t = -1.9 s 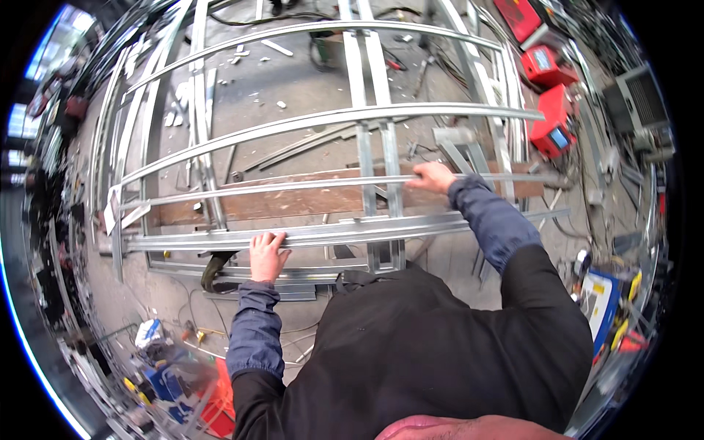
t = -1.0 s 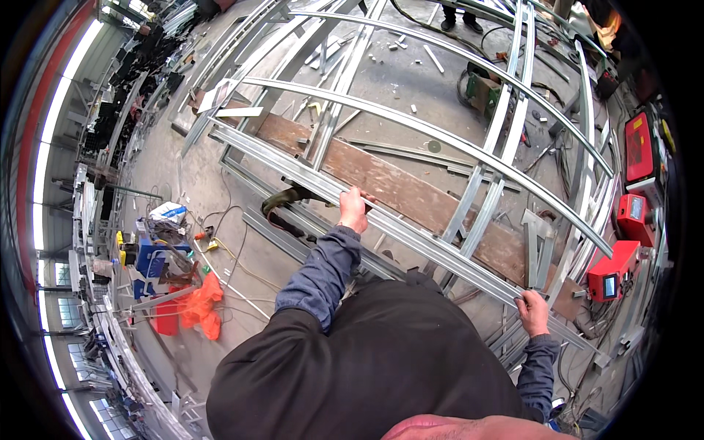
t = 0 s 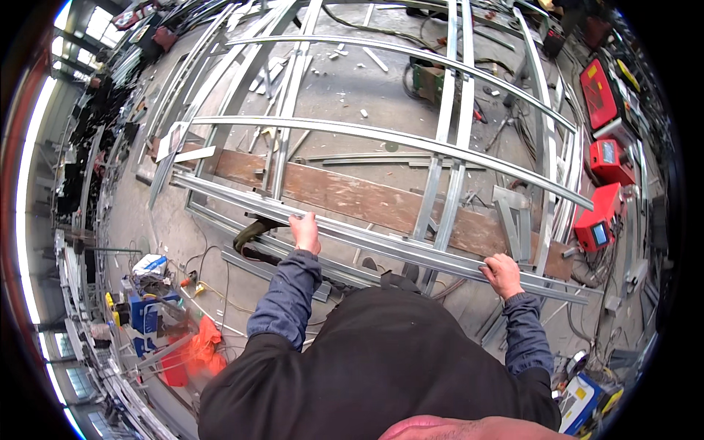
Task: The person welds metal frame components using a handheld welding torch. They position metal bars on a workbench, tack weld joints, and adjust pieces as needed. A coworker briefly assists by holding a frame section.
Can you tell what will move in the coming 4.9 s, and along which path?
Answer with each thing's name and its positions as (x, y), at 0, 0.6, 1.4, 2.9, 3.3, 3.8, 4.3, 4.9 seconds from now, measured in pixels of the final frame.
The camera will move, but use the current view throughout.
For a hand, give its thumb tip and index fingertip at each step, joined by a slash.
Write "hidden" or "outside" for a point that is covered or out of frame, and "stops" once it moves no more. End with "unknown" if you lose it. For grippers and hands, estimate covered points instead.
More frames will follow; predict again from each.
long thin metal bar: (380, 240) (422, 253) (426, 253) (423, 248) (423, 244) (516, 283) (546, 289) (549, 291)
left hand: (312, 214)/(304, 208) (354, 251)/(362, 231) (352, 249)/(359, 232) (346, 245)/(355, 229) (346, 241)/(354, 224) (504, 283)/(513, 272) (536, 293)/(544, 273) (535, 291)/(541, 275)
right hand: (481, 270)/(488, 267) (466, 272)/(471, 269) (458, 280)/(467, 262) (520, 309)/(525, 309) (503, 342)/(500, 341) (578, 306)/(572, 291) (577, 286)/(573, 284) (575, 284)/(573, 283)

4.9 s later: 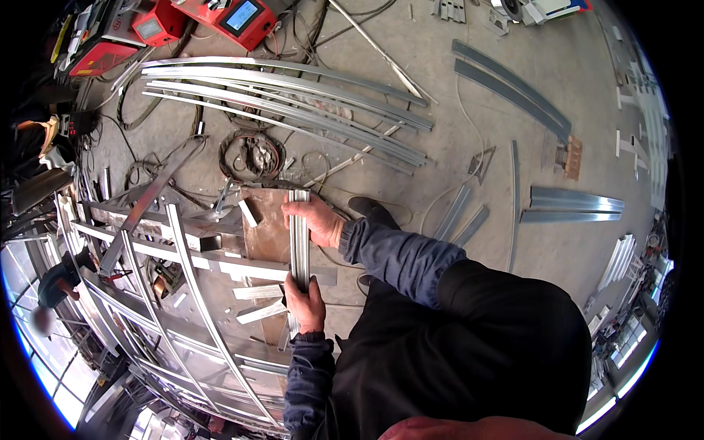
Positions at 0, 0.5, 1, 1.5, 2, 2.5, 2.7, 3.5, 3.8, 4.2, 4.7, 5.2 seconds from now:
long thin metal bar: (299, 319) (299, 358) (307, 389) stops
left hand: (313, 278)/(291, 271) (322, 272)/(296, 261) (350, 375)/(344, 369) (415, 391)/(415, 381) (385, 412)/(380, 414) (431, 382)/(432, 380) (441, 381)/(440, 379) (440, 395)/(438, 391) (429, 400)/(426, 397) (416, 403)/(414, 400) (387, 407)/(384, 405) (380, 415)/(383, 408)
right hand: (284, 208)/(284, 206) (298, 177)/(298, 184) (354, 269)/(364, 265) (339, 406)/(336, 401) (338, 396)/(326, 396) (343, 398)/(325, 397) (342, 391)/(324, 393) (331, 383)/(314, 388) (333, 383)/(317, 388) (338, 386)/(323, 389) (339, 385)/(324, 387) (331, 386)/(325, 384)

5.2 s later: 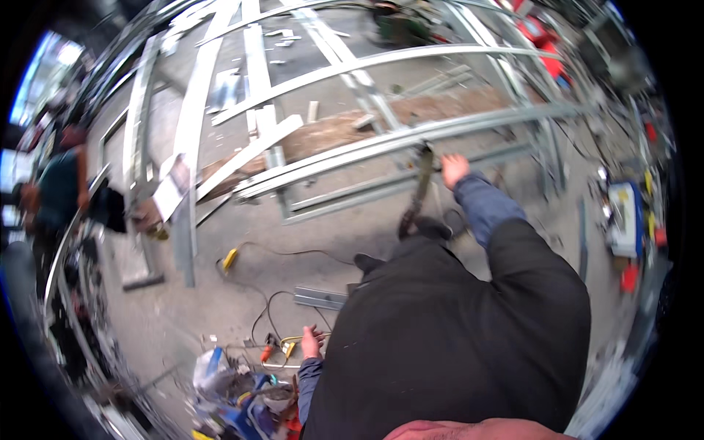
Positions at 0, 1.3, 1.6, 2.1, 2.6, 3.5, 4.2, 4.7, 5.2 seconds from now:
handheld welding torch with yellow-taped grip: (426, 151) (461, 145) (475, 136) (499, 137) (571, 135) (612, 136) (584, 153) stops
left hand: (304, 324)/(314, 322) (436, 160)/(430, 163) (474, 147)/(475, 161) (484, 172)/(489, 167) (503, 188)/(500, 182) (384, 164)/(376, 142) (379, 158)/(372, 139) (372, 159)/(367, 141) (372, 158)/(366, 140)
right hand: (447, 169)/(444, 160) (453, 165)/(447, 161) (459, 176)/(456, 163) (503, 158)/(477, 150) (567, 155)/(548, 139) (611, 160)/(586, 135) (584, 172)/(565, 151) stops

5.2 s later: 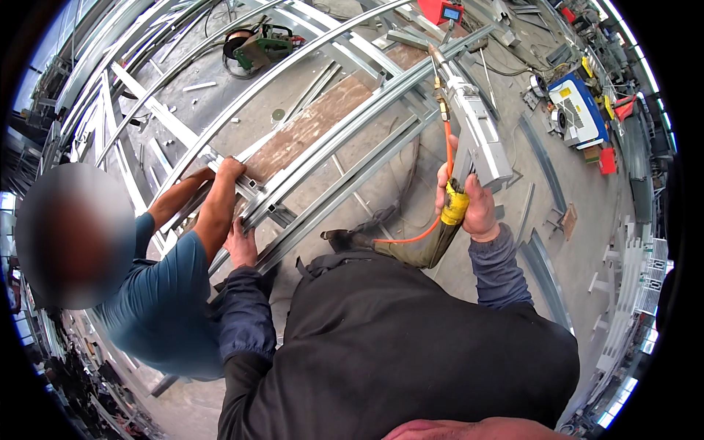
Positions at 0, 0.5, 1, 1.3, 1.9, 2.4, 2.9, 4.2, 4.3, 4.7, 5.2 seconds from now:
handheld welding torch with yellow-taped grip: (475, 137) (471, 135) (469, 132) (467, 134) (467, 133) (463, 128) (451, 126) (370, 62) (343, 59) (250, 97) (171, 171)
left hand: (252, 230)/(238, 217) (252, 229)/(237, 215) (253, 228)/(238, 213) (253, 228)/(239, 213) (254, 228)/(241, 216) (258, 230)/(244, 218) (259, 233)/(248, 224) (250, 240)/(229, 225) (244, 248)/(224, 235) (231, 258)/(217, 249) (228, 263)/(217, 258)
right hand: (474, 176)/(451, 138) (469, 175)/(445, 136) (465, 173)/(444, 137) (463, 173)/(442, 137) (469, 166)/(441, 134) (466, 164)/(441, 131) (457, 161)/(432, 131) (393, 105)/(339, 83) (369, 107)/(322, 87) (250, 159)/(262, 113) (164, 211)/(194, 179)

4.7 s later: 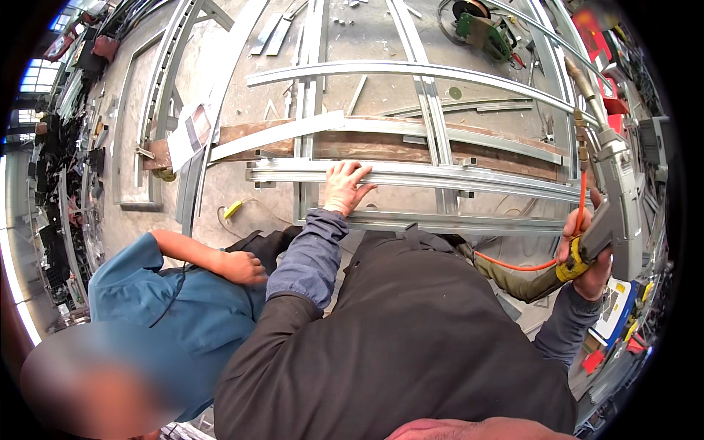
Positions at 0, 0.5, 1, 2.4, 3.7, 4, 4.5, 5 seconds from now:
handheld welding torch with yellow-taped grip: (618, 203) (539, 142) (361, 169) (291, 202) (292, 205) (293, 206) (319, 159) (307, 142)
left hand: (374, 186)/(369, 167) (367, 188)/(364, 175) (370, 186)/(372, 176) (379, 190)/(379, 172) (375, 193)/(372, 181) (373, 194)/(370, 181) (374, 190)/(374, 179) (372, 193)/(377, 184)
right hand: (610, 251)/(587, 184) (550, 192)/(507, 146) (394, 192)/(373, 170) (309, 214)/(309, 191) (313, 219)/(314, 198) (316, 218)/(316, 198) (335, 164)/(343, 180) (322, 136)/(325, 161)

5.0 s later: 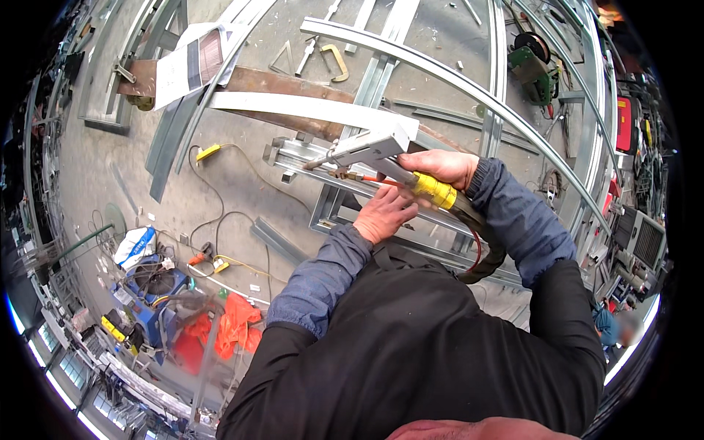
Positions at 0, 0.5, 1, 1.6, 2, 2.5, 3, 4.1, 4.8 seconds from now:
handheld welding torch with yellow-taped grip: (372, 148) (369, 145) (363, 145) (364, 146) (379, 147) (505, 255) (484, 284) (478, 282) (503, 289)
left hand: (405, 216)/(415, 210) (404, 216)/(415, 207) (403, 217)/(413, 209) (399, 215)/(408, 208) (397, 213)/(407, 205) (397, 210)/(408, 200) (417, 215)/(429, 194) (420, 213)/(448, 212) (461, 232)/(477, 217)
right hand: (398, 154)/(384, 179) (394, 151)/(385, 179) (390, 153)/(379, 174) (392, 155)/(383, 179) (408, 156)/(394, 182) (510, 281)/(499, 256) (491, 307)/(486, 283) (487, 303)/(487, 276) (509, 311)/(508, 288)

